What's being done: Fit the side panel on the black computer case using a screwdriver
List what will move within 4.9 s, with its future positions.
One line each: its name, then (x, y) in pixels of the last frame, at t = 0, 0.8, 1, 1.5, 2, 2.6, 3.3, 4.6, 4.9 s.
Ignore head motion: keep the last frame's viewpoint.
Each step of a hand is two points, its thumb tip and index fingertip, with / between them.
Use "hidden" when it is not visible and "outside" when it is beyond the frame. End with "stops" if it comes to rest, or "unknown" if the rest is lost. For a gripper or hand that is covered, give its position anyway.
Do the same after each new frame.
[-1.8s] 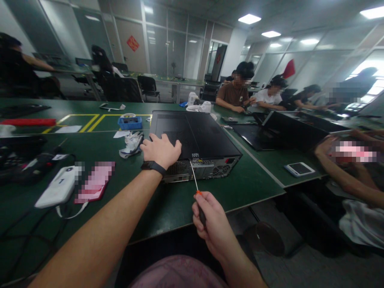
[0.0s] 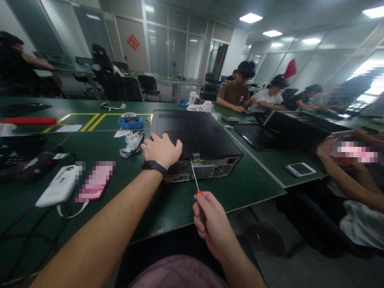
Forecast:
right hand: (196, 191)/(197, 199) (198, 190)/(196, 197) (199, 190)/(195, 197) (199, 187)/(196, 198) (204, 188)/(195, 197) (205, 190)/(193, 198) (202, 191)/(193, 198) (204, 189)/(194, 199) (198, 190)/(194, 200)

